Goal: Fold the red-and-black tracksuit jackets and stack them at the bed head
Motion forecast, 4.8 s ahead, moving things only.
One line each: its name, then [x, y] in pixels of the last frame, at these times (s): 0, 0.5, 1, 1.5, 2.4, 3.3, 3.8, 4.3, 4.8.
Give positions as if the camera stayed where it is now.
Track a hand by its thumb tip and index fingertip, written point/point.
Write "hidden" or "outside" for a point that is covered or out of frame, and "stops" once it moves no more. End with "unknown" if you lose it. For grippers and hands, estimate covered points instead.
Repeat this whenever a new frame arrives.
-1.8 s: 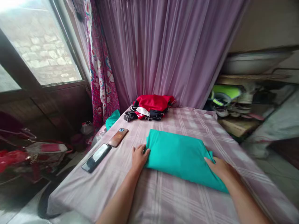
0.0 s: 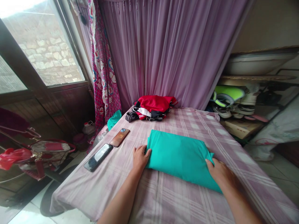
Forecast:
folded teal garment: [181, 157] [182, 157] [182, 158] [182, 158] [181, 144] [197, 118] stops
red-and-black tracksuit jacket: [155, 104] [155, 104] [155, 104] [155, 104] [155, 104] [155, 104] [155, 103] [155, 105] [160, 119]
left hand: [150, 149]/[149, 147] [150, 149]/[149, 147] [150, 149]/[149, 146] [150, 149]/[149, 147] [157, 128]/[156, 127] [160, 128]/[160, 126] [156, 116]/[156, 111] [153, 120]/[154, 120] [162, 146]/[164, 148]
right hand: [208, 158]/[210, 162] [208, 158]/[209, 163] [208, 158]/[210, 163] [208, 158]/[210, 164] [215, 137]/[213, 137] [199, 135]/[199, 132] [195, 138]/[193, 136] [195, 138]/[193, 136] [187, 145]/[182, 144]

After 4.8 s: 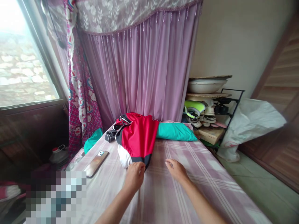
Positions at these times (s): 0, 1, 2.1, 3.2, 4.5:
red-and-black tracksuit jacket: [139, 138] [162, 156] [166, 160] [163, 169] [168, 184]
left hand: [143, 168]/[145, 171] [125, 160]/[123, 155] [144, 169]/[144, 160] [138, 163]/[136, 160] [141, 152]/[137, 148]
right hand: [167, 163]/[164, 161] [205, 162]/[202, 157] [202, 174]/[191, 161] [191, 170]/[183, 166] [194, 156]/[195, 156]

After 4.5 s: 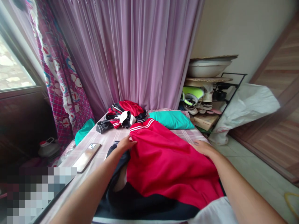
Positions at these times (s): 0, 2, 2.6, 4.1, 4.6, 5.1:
red-and-black tracksuit jacket: [164, 171] [138, 151] [141, 152] [142, 143] [145, 160] [150, 165]
left hand: [136, 142]/[132, 138] [103, 142]/[99, 141] [97, 152]/[96, 146] [98, 172]/[99, 166] [82, 182]/[87, 178] unknown
right hand: [190, 144]/[191, 144] [176, 129]/[174, 128] [202, 153]/[195, 152] [190, 154]/[193, 158] [214, 175]/[210, 175] [198, 159]/[201, 163]

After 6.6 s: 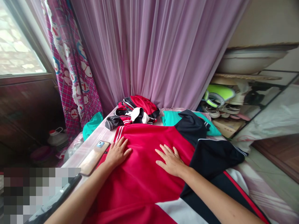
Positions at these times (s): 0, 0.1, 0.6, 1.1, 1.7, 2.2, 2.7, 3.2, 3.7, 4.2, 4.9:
red-and-black tracksuit jacket: [156, 174] [157, 175] [153, 170] [149, 167] [155, 176] [159, 169] [161, 169] [164, 173] [161, 171] [165, 192] [167, 187]
left hand: [130, 149]/[128, 141] [128, 148]/[127, 141] [116, 150]/[118, 147] [107, 155]/[108, 148] [122, 158]/[123, 149] [122, 158]/[123, 146] [144, 215]/[147, 201] [136, 187]/[134, 190] [118, 207]/[118, 192] [106, 216]/[103, 212] [110, 163]/[108, 163]
right hand: [156, 161]/[155, 150] [155, 153]/[154, 146] [131, 125]/[131, 125] [132, 122]/[132, 121] [149, 147]/[146, 143] [218, 156]/[225, 154] [249, 143]/[244, 139] [205, 132]/[201, 131] outside outside [239, 178]/[244, 182]

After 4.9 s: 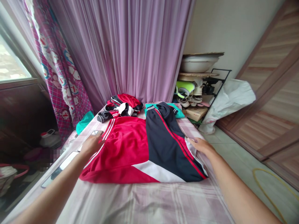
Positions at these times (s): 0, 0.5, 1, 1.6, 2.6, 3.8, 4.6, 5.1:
left hand: [104, 142]/[102, 143] [111, 141]/[106, 143] [103, 137]/[100, 141] [114, 140]/[114, 135] [116, 140]/[115, 134] [118, 144]/[113, 134] [117, 122]/[118, 122] [119, 121]/[117, 116]

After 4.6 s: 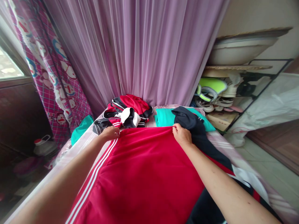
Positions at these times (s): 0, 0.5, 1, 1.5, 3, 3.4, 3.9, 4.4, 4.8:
red-and-black tracksuit jacket: [156, 174] [156, 177] [161, 185] [161, 190] [171, 180] [171, 181] [174, 176] [173, 183] [176, 187]
left hand: [118, 135]/[119, 134] [120, 133]/[118, 126] [134, 148]/[131, 138] [134, 163]/[135, 151] outside outside/[94, 213] [94, 201]/[92, 194] [78, 210]/[82, 197] [80, 198]/[79, 192]
right hand: [174, 128]/[173, 127] [169, 136]/[169, 127] [180, 151]/[181, 141] [223, 183]/[219, 172] unknown

